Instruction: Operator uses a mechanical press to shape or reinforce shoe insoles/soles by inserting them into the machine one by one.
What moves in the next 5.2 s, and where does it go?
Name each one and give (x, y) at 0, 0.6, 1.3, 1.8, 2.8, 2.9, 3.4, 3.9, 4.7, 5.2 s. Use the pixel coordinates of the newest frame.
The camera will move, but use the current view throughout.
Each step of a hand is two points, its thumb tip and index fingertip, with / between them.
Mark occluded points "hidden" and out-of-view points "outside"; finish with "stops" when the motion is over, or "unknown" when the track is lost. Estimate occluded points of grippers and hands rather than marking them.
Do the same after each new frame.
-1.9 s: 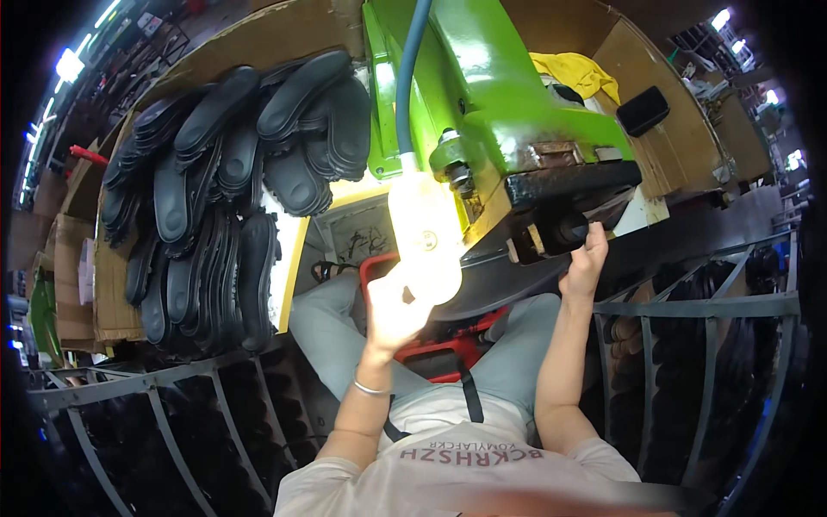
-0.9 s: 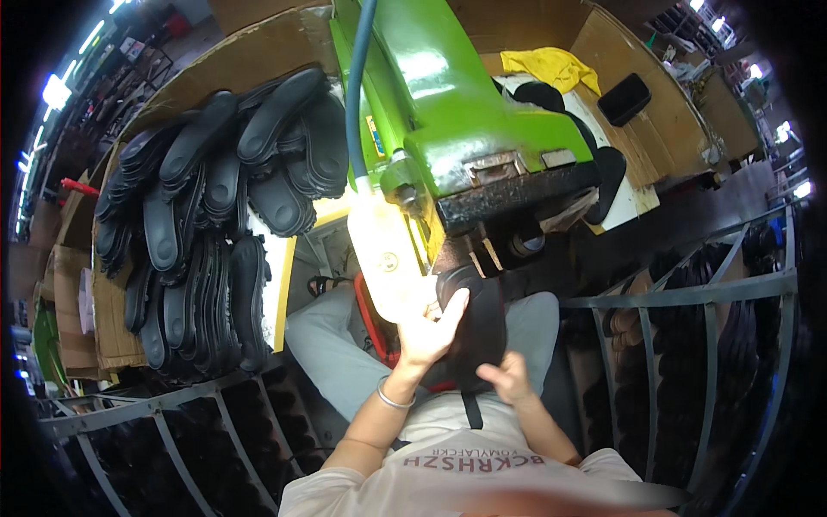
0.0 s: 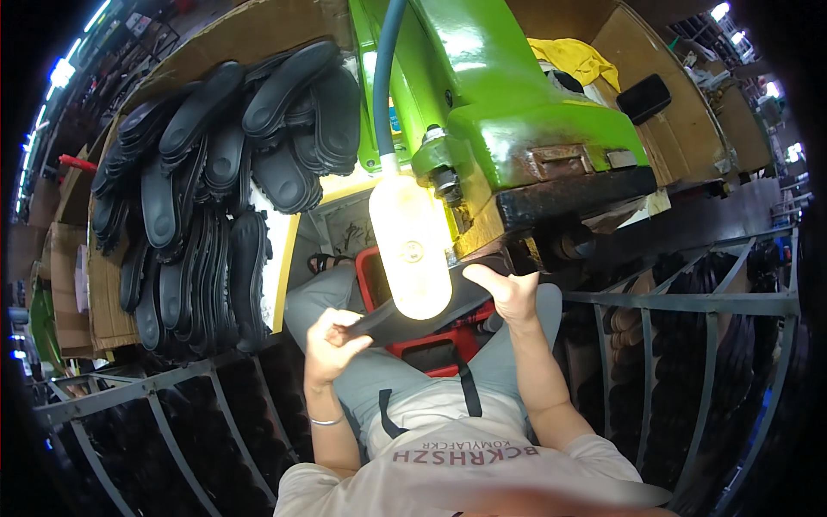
black rubber shoe soles: (426, 310) (487, 280) (481, 272) (457, 278) (482, 277) (467, 286) (444, 315) (460, 315) (469, 304) (447, 317)
left hand: (373, 338)/(361, 319) (439, 306)/(432, 286) (428, 281)/(412, 277) (407, 302)/(382, 285) (443, 287)/(424, 266) (419, 294)/(407, 277) (445, 304)/(439, 286) (438, 279)/(429, 267) (477, 275)/(458, 273) (427, 299)/(412, 283)
right hand: (466, 271)/(486, 234) (558, 259)/(559, 246) (570, 221)/(572, 217) (553, 247)/(557, 233) (550, 251)/(558, 243) (536, 255)/(543, 249) (459, 262)/(495, 238) (468, 276)/(482, 261) (446, 351)/(442, 334) (473, 349)/(467, 339)

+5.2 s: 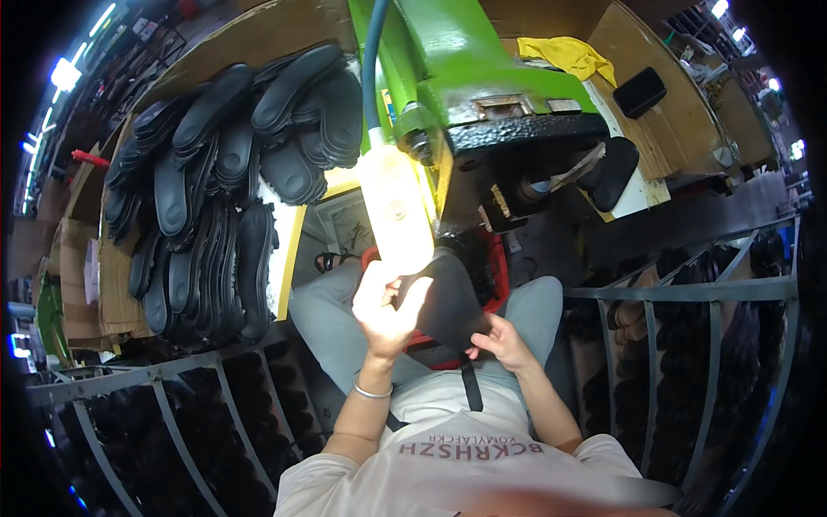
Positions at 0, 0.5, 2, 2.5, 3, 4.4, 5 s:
black rubber shoe soles: (446, 304) (492, 281) (618, 173) stops
black rubber shoe soles: (295, 85) (295, 85) (295, 85) (295, 85) (295, 85) (471, 299) (505, 278)
left hand: (425, 282)/(410, 265) (487, 303)/(483, 285) unknown

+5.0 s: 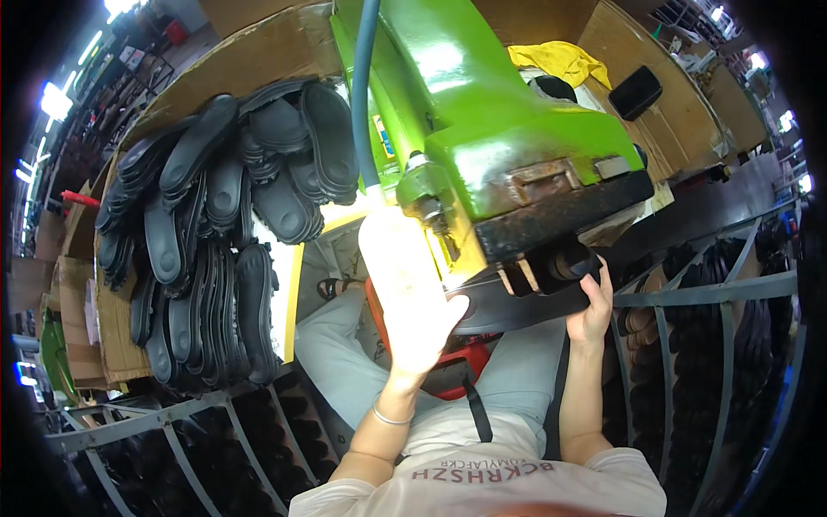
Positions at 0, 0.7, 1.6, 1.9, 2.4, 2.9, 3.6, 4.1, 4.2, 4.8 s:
black rubber shoe soles: (514, 301) (438, 345) (520, 304) (469, 315) (446, 343) (430, 326) (536, 284) (619, 183) (618, 181) hidden
black rubber shoe soles: (329, 137) (329, 137) (329, 137) (329, 137) (329, 137) (329, 137) (329, 137) (361, 214) (368, 231) (414, 334)
left hand: (454, 302)/(442, 294) (422, 364)/(418, 346) (462, 305)/(450, 286) (392, 312)/(381, 287) (403, 371)/(390, 365) (366, 337)/(350, 327) (387, 330)/(382, 323) (314, 189)/(302, 178) (311, 183)/(300, 173) (376, 352)/(366, 329)
right hand: (583, 279)/(587, 254) (455, 297)/(470, 255) (594, 264)/(594, 244) (536, 260)/(534, 238) (476, 292)/(483, 268) (508, 277)/(517, 255) (616, 268)/(627, 249) (620, 209)/(640, 207) (622, 209)/(638, 208) (476, 330)/(505, 265)

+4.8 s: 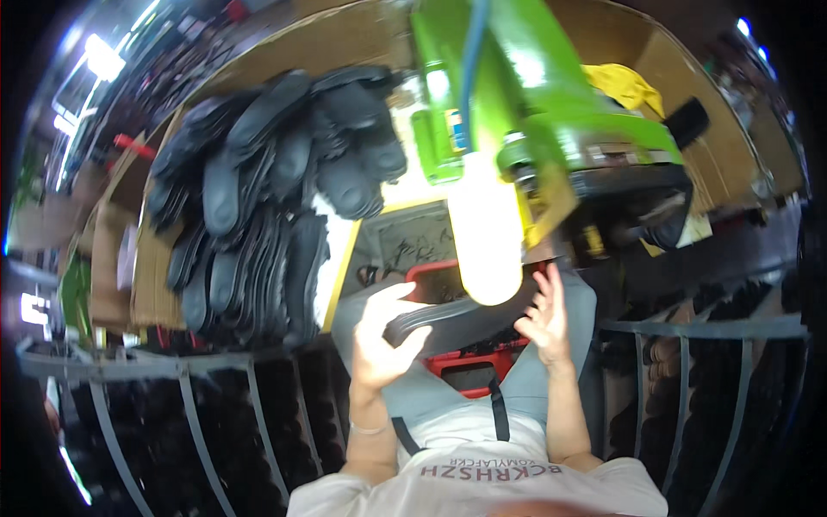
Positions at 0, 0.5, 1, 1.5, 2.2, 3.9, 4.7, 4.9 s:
black rubber shoe soles: (455, 322) (519, 345) (532, 330) (563, 291) (495, 306) (563, 302) (547, 308) (559, 309)
left hand: (419, 330)/(414, 305) (530, 337)/(527, 323) (517, 303)/(514, 298) (510, 294)/(505, 288) (444, 327)/(435, 306) (505, 301)/(498, 280) (516, 299)/(507, 283) (520, 294)/(510, 279)
right hand: (514, 327)/(549, 270) (526, 384)/(528, 360) (533, 390)/(532, 365) (637, 259)/(636, 237) (572, 271)/(575, 246) (618, 330)/(613, 311) (582, 340)/(578, 327) (605, 334)/(602, 320)

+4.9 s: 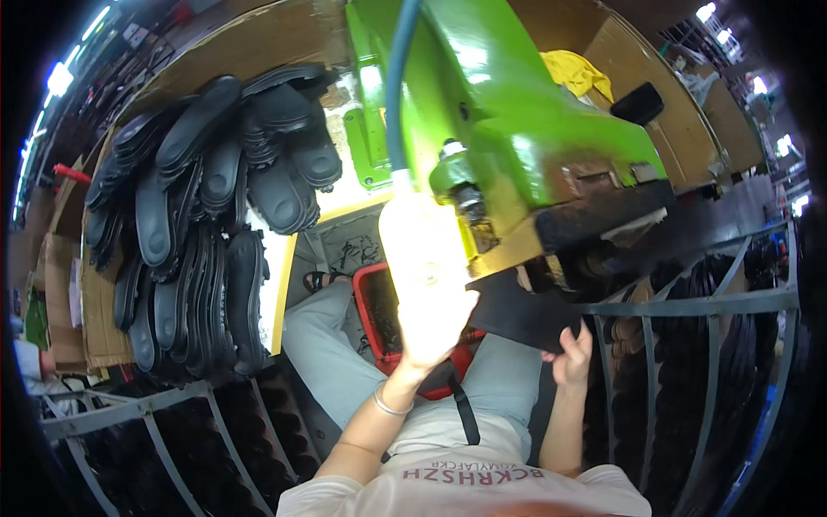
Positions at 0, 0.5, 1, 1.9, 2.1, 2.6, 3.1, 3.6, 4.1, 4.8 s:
black rubber shoe soles: (514, 311) (467, 316) (433, 336) (595, 157) stops
black rubber shoe soles: (314, 149) (314, 149) (314, 149) hidden hidden (321, 143) (400, 333) (477, 338) (516, 308) (438, 338)
left hand: (471, 300)/(458, 285) (397, 319)/(388, 298) (406, 368)/(395, 360) (319, 175)/(299, 155) (323, 173)/(299, 148) (335, 154)/(301, 142) (376, 316)/(324, 291) (482, 286)/(473, 285) (462, 298)/(456, 290) (382, 370)/(375, 358)
right hand: (565, 328)/(560, 312) (539, 266)/(536, 250) (454, 294)/(463, 274) (603, 188)/(610, 192) (590, 187)/(605, 191) (541, 239)/(550, 225) (455, 345)/(455, 293) (456, 391)/(453, 355) (575, 312)/(577, 285) (503, 291)/(504, 256)

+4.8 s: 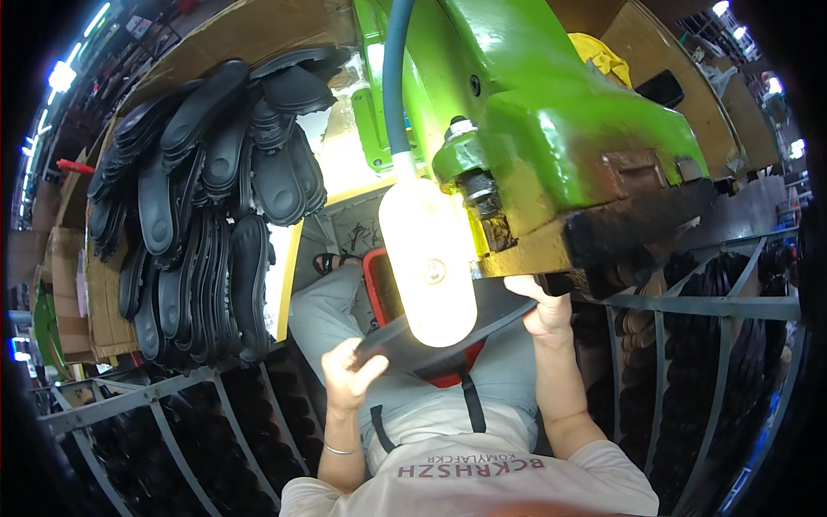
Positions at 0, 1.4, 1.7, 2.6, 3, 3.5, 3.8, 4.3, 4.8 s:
black rubber shoe soles: (446, 330) (459, 309) (433, 328) (656, 183) hidden hidden hidden hidden hidden
black rubber shoe soles: (278, 186) (278, 186) (278, 186) (281, 181) (274, 206) (396, 350) (476, 345) (500, 330) (516, 294)
left hand: (389, 359)/(381, 346) (390, 304)/(378, 282) (387, 346)/(368, 340) (310, 192)/(282, 171) (303, 242)/(295, 250) (354, 367)/(329, 360) (484, 322)/(473, 303) (478, 285)/(466, 264) (454, 298)/(443, 275)
right hand: (516, 281)/(518, 244) (546, 257)/(543, 223) (486, 285)/(502, 246) (643, 207)/(664, 205) (612, 234)/(619, 228) (454, 294)/(445, 286) (503, 350)/(501, 336) (505, 387)/(512, 338) (593, 267)/(593, 239)

